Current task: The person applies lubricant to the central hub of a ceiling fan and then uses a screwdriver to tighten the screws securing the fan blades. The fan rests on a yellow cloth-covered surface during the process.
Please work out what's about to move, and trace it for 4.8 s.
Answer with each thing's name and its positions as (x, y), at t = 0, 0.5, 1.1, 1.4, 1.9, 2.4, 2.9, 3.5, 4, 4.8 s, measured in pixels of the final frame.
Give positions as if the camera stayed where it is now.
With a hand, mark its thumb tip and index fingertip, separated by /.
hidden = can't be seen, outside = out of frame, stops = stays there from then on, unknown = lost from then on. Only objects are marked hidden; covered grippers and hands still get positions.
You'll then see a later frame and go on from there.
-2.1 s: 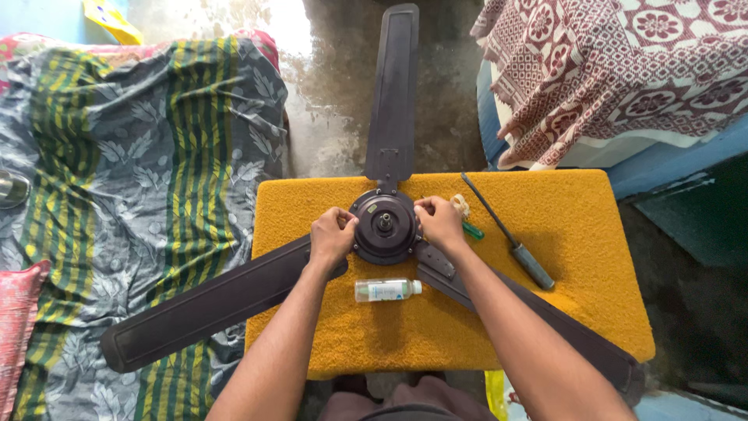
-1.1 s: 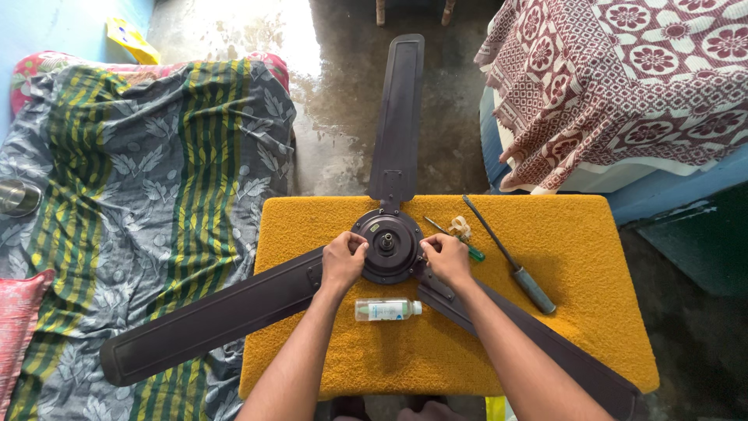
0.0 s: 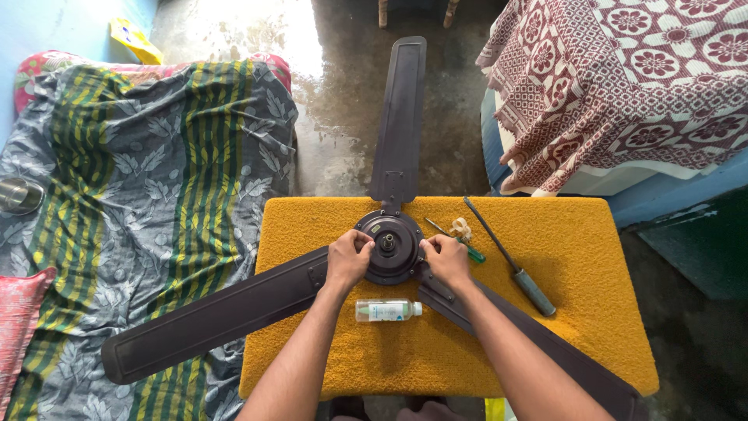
small clear plastic oil bottle: (386, 310) (386, 310) (386, 310) (386, 310) (386, 310) (386, 310) (386, 310) (399, 312) (425, 264) (387, 271)
small white bottle cap: (417, 309) (417, 309) (417, 309) (417, 309) (417, 309) (417, 309) (417, 309) (419, 311) (434, 250) (391, 249)
left hand: (371, 243)/(368, 244) (372, 244)/(369, 244) (377, 244)/(374, 243) (385, 245)/(378, 238) (389, 245)/(383, 241) (391, 248)/(379, 240) (390, 257)/(371, 236) (383, 320)/(387, 303) (429, 271)/(425, 253) (391, 281)/(379, 255)
right hand: (423, 242)/(427, 245) (423, 244)/(427, 247) (426, 246)/(429, 251) (427, 248)/(430, 251) (436, 248)/(436, 248) (458, 248)/(463, 238) (460, 251)/(463, 237) (446, 268)/(446, 252) (423, 272)/(427, 243) (424, 261)/(424, 257)

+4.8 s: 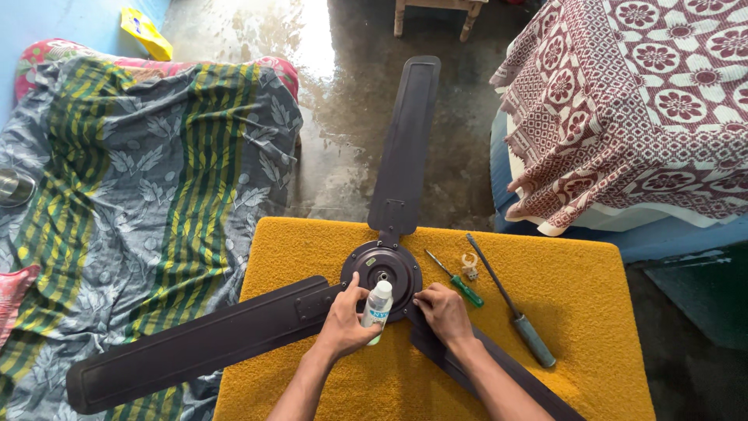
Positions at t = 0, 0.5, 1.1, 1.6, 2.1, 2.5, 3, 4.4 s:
small clear plastic oil bottle: (376, 311) (386, 306) (414, 304) (416, 306) (416, 308) (399, 303) (386, 296) (376, 271)
small white bottle cap: (383, 288) (380, 283) (395, 293) (398, 293) (419, 284) (413, 296) (409, 292) (415, 289)
left hand: (380, 323)/(369, 292) (392, 320)/(375, 297) (396, 302)/(388, 285) (402, 291)/(389, 294) (393, 302)/(394, 281) (409, 315)/(402, 284) (391, 308)/(392, 275) (378, 285)/(404, 266)
right hand: (417, 301)/(418, 296) (387, 315)/(390, 290) (398, 315)/(405, 281) (401, 318)/(410, 284) (407, 307)/(418, 277) (416, 294)/(420, 282) (410, 307)/(409, 280) (413, 301)/(415, 279)

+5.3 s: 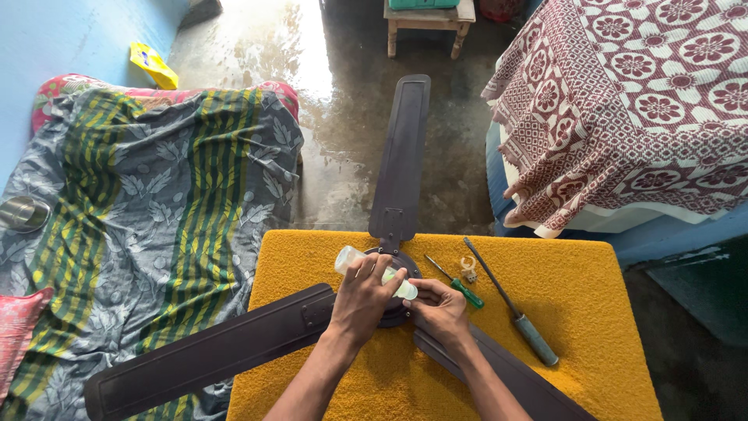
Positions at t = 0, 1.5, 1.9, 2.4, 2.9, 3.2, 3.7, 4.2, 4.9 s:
small clear plastic oil bottle: (372, 271) (372, 330) (366, 334) (368, 333) (370, 332) (370, 333) (372, 333) (373, 331) (370, 314)
small white bottle cap: (409, 291) (435, 302) (434, 301) (433, 301) (434, 299) (428, 308) (420, 314) (423, 306) (431, 268)
left hand: (384, 292)/(400, 269) (385, 342)/(371, 312) (382, 345)/(365, 317) (385, 346)/(370, 317) (384, 345)/(372, 315) (383, 347)/(372, 316) (385, 348)/(373, 316) (387, 347)/(375, 315) (386, 326)/(370, 296)
right hand: (405, 302)/(407, 282) (434, 313)/(434, 295) (434, 313)/(434, 293) (433, 313)/(432, 293) (433, 312)/(435, 291) (429, 321)/(429, 298) (422, 324)/(421, 303) (427, 319)/(427, 299) (431, 280)/(433, 262)

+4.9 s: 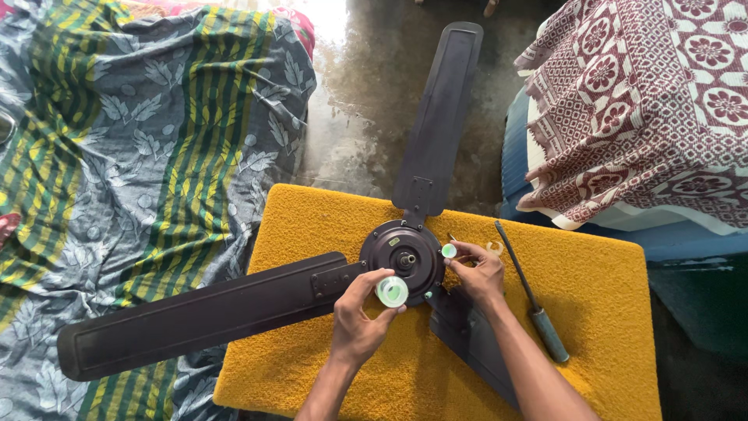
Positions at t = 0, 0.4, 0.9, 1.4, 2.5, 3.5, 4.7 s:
small clear plastic oil bottle: (390, 291) (394, 287) (391, 281) (390, 271) (386, 271) (380, 272) (411, 263)
small white bottle cap: (449, 250) (447, 252) (446, 250) (439, 232) (429, 223) (415, 220) (435, 262)
left hand: (406, 306)/(394, 272) (410, 303)/(399, 268) (407, 297)/(395, 263) (405, 286)/(391, 251) (401, 287)/(387, 252) (394, 287)/(380, 250) (419, 279)/(422, 240)
right hand: (447, 262)/(452, 244) (445, 260)/(449, 241) (446, 258)/(448, 243) (439, 242)/(442, 222) (434, 230)/(430, 212) (419, 225)/(412, 209) (431, 275)/(440, 255)

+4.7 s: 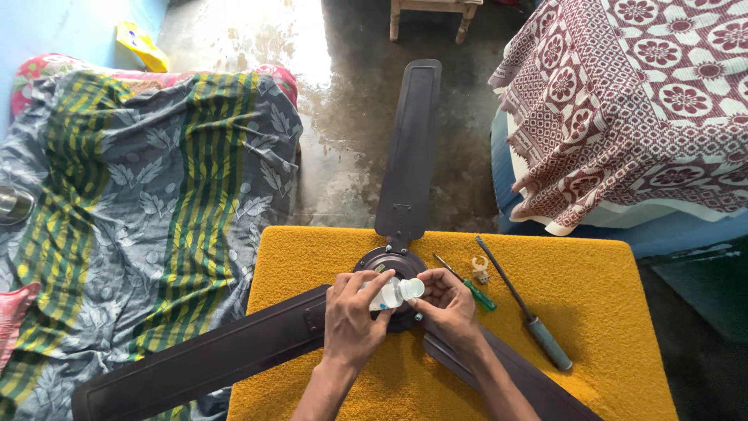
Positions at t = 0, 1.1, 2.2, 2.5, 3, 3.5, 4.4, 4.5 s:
small clear plastic oil bottle: (383, 294) (369, 284) (366, 302) (347, 316) (348, 339) (346, 341) (336, 343) (335, 344)
small white bottle cap: (413, 288) (410, 295) (401, 296) (408, 312) (405, 328) (406, 327) (413, 317) (403, 315)
left hand: (394, 308)/(391, 270) (378, 295)/(397, 272) (366, 314)/(369, 278) (363, 332)/(347, 294) (363, 354)/(349, 318) (361, 357)/(349, 320) (351, 360)/(338, 321) (349, 360)/(337, 320)
right hand: (410, 301)/(418, 279) (407, 309)/(408, 286) (398, 309)/(398, 285) (405, 325)/(407, 304) (403, 336)/(408, 317) (404, 335)/(408, 317) (407, 327)/(417, 307) (399, 326)/(407, 306)

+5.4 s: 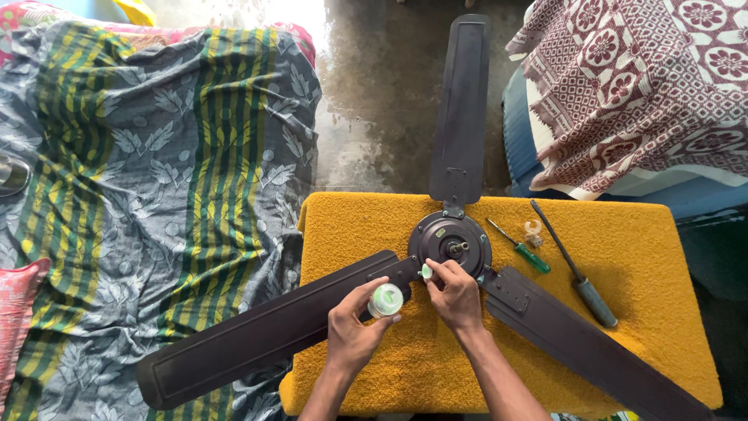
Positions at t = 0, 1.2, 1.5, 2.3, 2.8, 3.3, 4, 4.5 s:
small clear plastic oil bottle: (385, 301) (380, 301) (382, 299) (409, 266) (415, 262) (415, 278) (416, 291) (419, 293)
small white bottle cap: (427, 271) (419, 255) (420, 251) (442, 266) (444, 265) (448, 235) (426, 223) (426, 223)
left hand: (401, 318)/(387, 278) (396, 318)/(382, 277) (400, 314)/(385, 273) (415, 278)/(435, 246) (421, 266)/(442, 245) (424, 293)/(412, 255) (428, 305)/(412, 270) (430, 308)/(417, 272)
right hand: (428, 279)/(427, 260) (421, 263)/(418, 244) (421, 259)/(419, 240) (441, 279)/(440, 255) (443, 281)/(441, 256) (450, 250)/(444, 227) (434, 231)/(421, 216) (435, 231)/(421, 215)

